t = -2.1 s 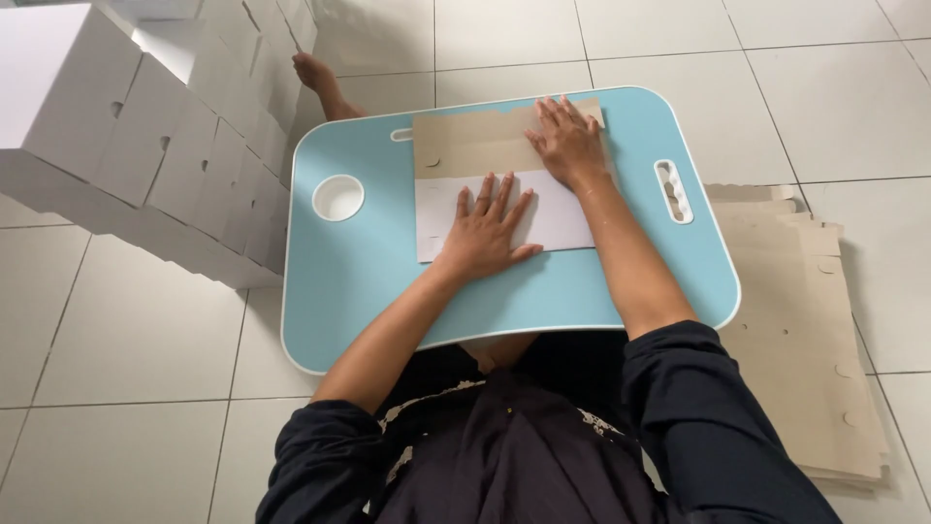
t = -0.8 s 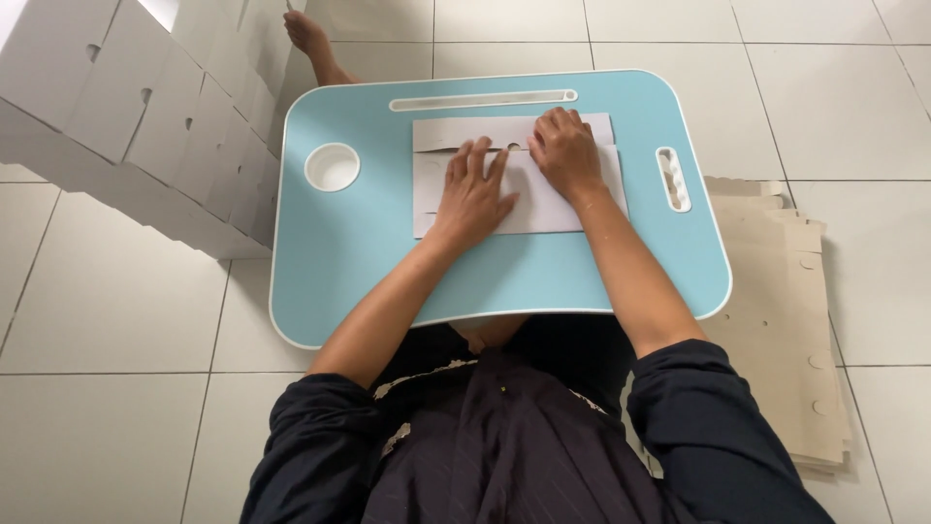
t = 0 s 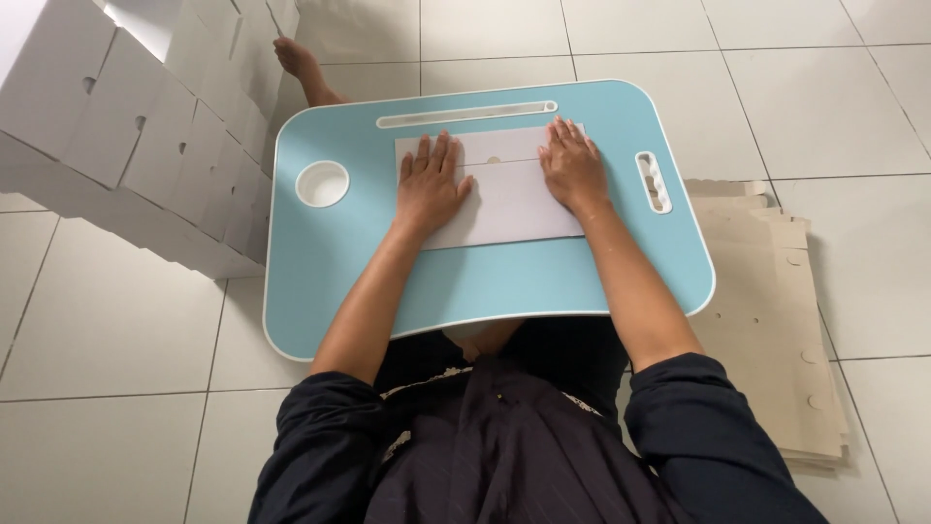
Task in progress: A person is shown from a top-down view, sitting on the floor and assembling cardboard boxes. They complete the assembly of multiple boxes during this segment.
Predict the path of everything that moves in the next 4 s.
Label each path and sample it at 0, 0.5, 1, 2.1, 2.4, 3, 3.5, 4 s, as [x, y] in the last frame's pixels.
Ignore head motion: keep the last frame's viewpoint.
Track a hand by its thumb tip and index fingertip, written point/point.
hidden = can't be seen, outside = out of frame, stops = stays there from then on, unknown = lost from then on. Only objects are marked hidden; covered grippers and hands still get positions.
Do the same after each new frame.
left hand: [470, 177]/[454, 143] [495, 165]/[482, 134] [446, 163]/[422, 133] [484, 154]/[456, 124] [493, 155]/[458, 124] [443, 156]/[415, 130] [444, 157]/[416, 129] [464, 182]/[450, 148]
right hand: [540, 148]/[549, 128] [540, 147]/[549, 126] [451, 169]/[453, 147] [519, 155]/[529, 128] [499, 151]/[524, 127] [485, 151]/[496, 129] [515, 152]/[532, 126] [517, 155]/[532, 124]

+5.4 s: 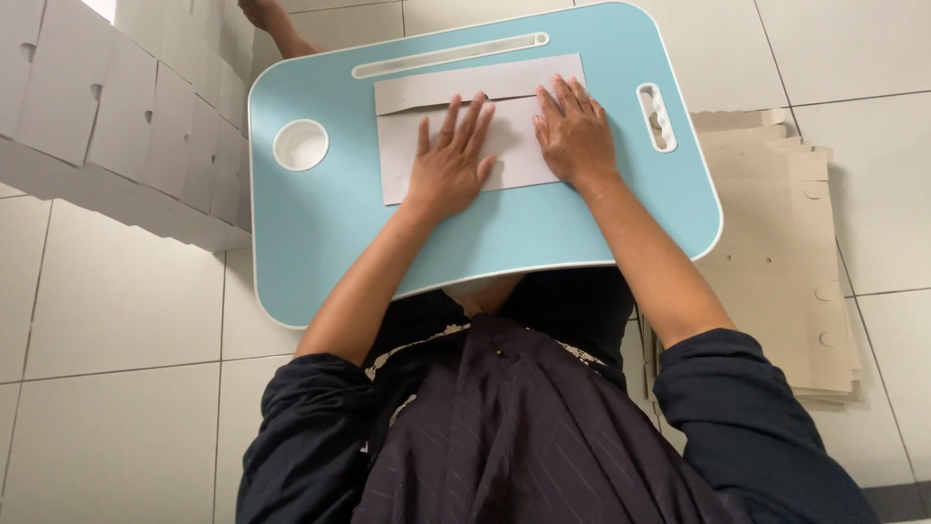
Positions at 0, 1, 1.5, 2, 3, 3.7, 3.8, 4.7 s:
white and brown cardboard box: [487, 128] [484, 123] [487, 122] [483, 124] [485, 159] [474, 147] stops
left hand: [493, 157]/[490, 107] [433, 143]/[416, 101] [480, 126]/[466, 87] [423, 123]/[409, 91] [455, 266]/[446, 257] [397, 260]/[388, 225] [387, 258]/[382, 233] [513, 313]/[529, 245]
right hand: [537, 118]/[539, 89] [539, 93]/[545, 61] [540, 97]/[546, 66] [521, 100]/[540, 88] [522, 264]/[528, 245] [580, 230]/[589, 174] [597, 224]/[598, 169] [540, 233]/[545, 220]

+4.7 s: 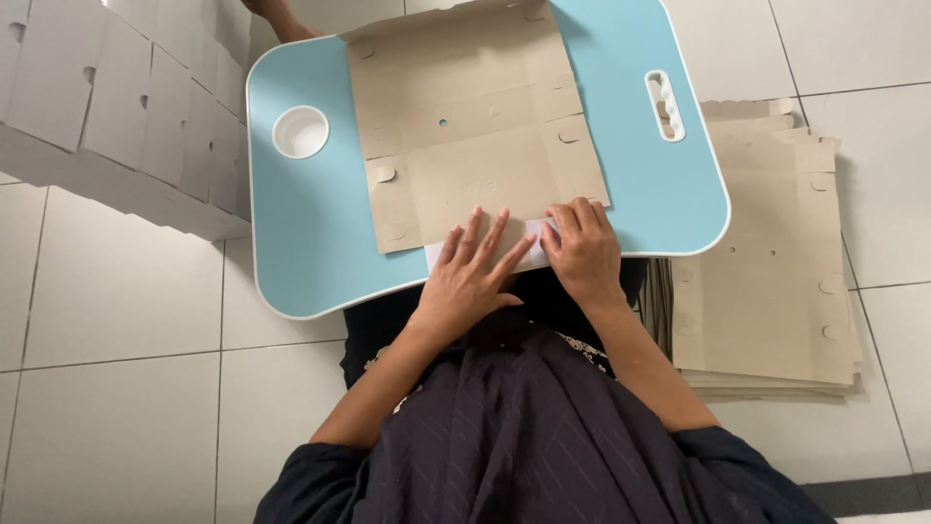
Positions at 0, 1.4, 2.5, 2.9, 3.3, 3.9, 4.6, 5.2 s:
left hand: [517, 305]/[534, 236] [346, 192]/[346, 165] [503, 115]/[498, 76] [508, 155]/[514, 117] [509, 154]/[513, 116] [510, 155]/[513, 116] [508, 152]/[511, 112] [495, 131]/[497, 104]
right hand: [545, 223]/[550, 211] [499, 144]/[514, 102] [493, 151]/[509, 105] [494, 52]/[500, 29] [612, 27]/[617, 32] [611, 28]/[598, 14] outside [475, 55]/[500, 21]

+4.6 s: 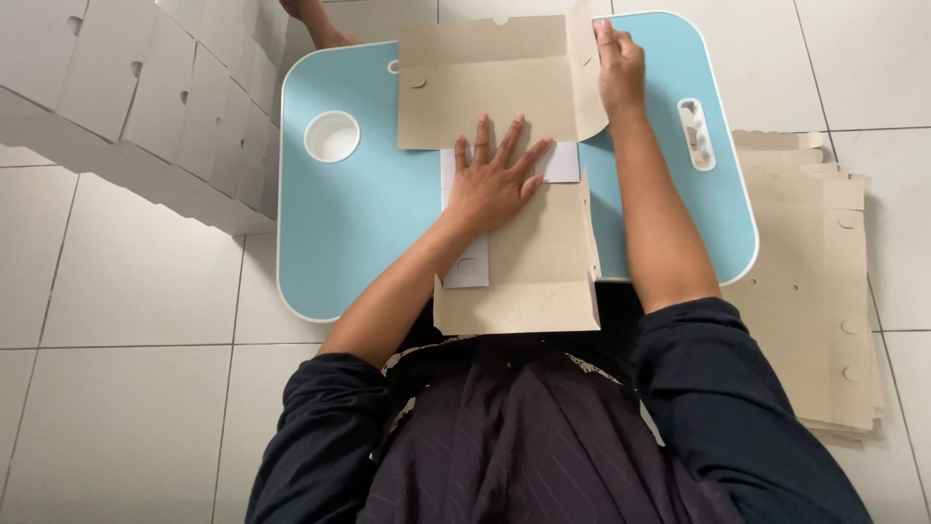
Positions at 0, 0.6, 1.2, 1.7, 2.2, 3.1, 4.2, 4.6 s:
white and brown cardboard box: [509, 166] [505, 171] [514, 172] [513, 170] [515, 173] [528, 175] [523, 141] [513, 142]
left hand: [541, 177]/[547, 138] [529, 155]/[532, 128] [388, 81]/[390, 78] [392, 39]/[400, 41] [450, 59]/[465, 46] [441, 214]/[439, 170] [504, 214]/[483, 171] [462, 165]/[431, 127]
right hand: [606, 21]/[585, 23] [515, 78]/[540, 46] [516, 81]/[542, 43] [517, 79]/[542, 42] [518, 78]/[544, 40] [637, 200]/[626, 155] [562, 157]/[579, 117] [538, 170]/[560, 130]

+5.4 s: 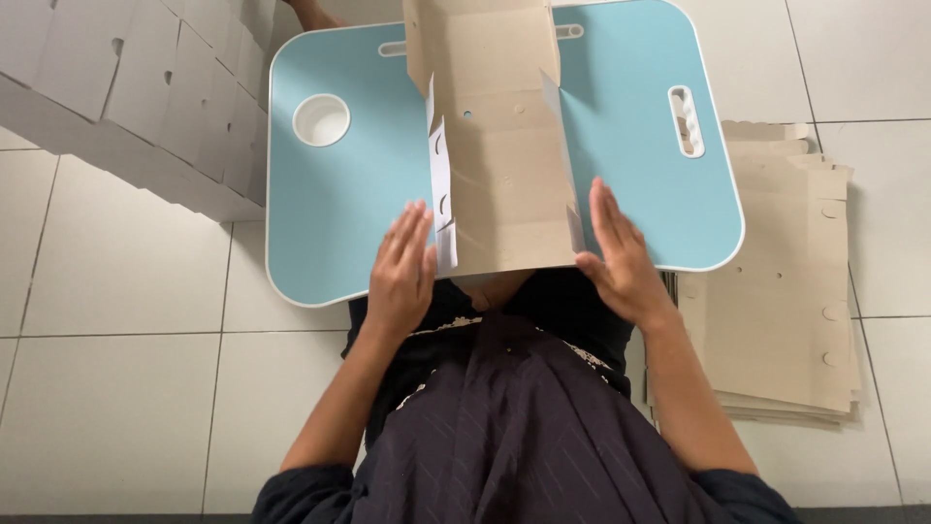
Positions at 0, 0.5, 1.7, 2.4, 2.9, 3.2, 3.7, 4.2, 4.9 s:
white and brown cardboard box: [496, 124] [494, 125] [476, 118] [458, 110] [455, 108] [459, 113] [497, 120] [511, 123] [518, 118]
left hand: [437, 247]/[433, 208] [458, 268]/[447, 245] [515, 224]/[509, 210] [497, 208]/[497, 189] [495, 206]/[495, 189] [508, 211]/[508, 195] [451, 185]/[469, 164] [472, 215]/[472, 185] [485, 228]/[476, 189]
right hand: [576, 258]/[591, 188] [556, 265]/[567, 227] [540, 185]/[555, 205] [533, 196]/[527, 180] [526, 196]/[521, 180] [526, 192]/[528, 169] [594, 164]/[587, 159] [485, 245]/[495, 220] [505, 240]/[509, 222]

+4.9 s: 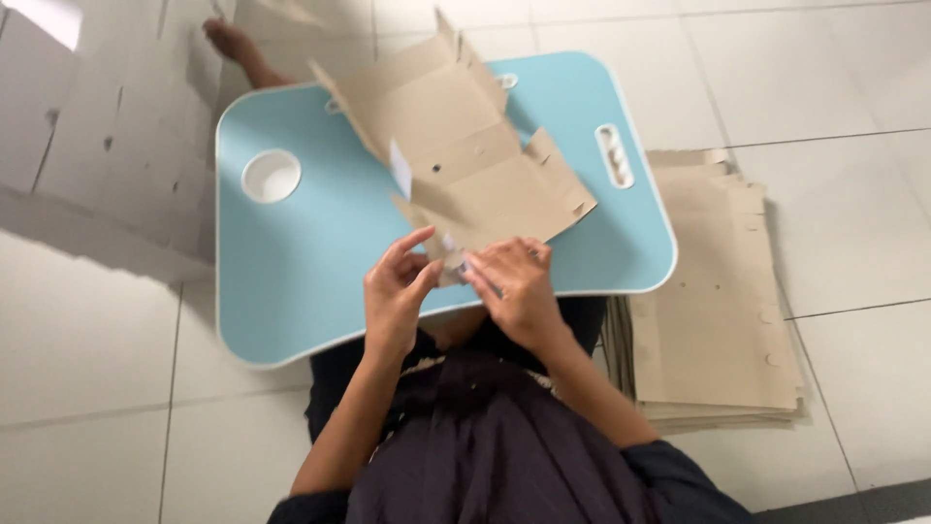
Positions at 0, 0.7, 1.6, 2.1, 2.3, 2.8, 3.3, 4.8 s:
white and brown cardboard box: [463, 160] [458, 160] [436, 154] [445, 152] [444, 150] [443, 141] [447, 131] [453, 135]
left hand: [442, 265]/[430, 228] [413, 252]/[409, 212] [474, 106]/[481, 110] [485, 143]/[506, 120] [483, 143]/[503, 115] [487, 146]/[499, 119] [489, 143]/[503, 120] [374, 118]/[384, 100]
right hand: [462, 275]/[465, 257] [491, 231]/[483, 219] [525, 139]/[542, 164] [529, 122]/[530, 138] [526, 121]/[530, 140] [522, 123]/[523, 133] [525, 114]/[527, 128] [526, 123]/[533, 124]

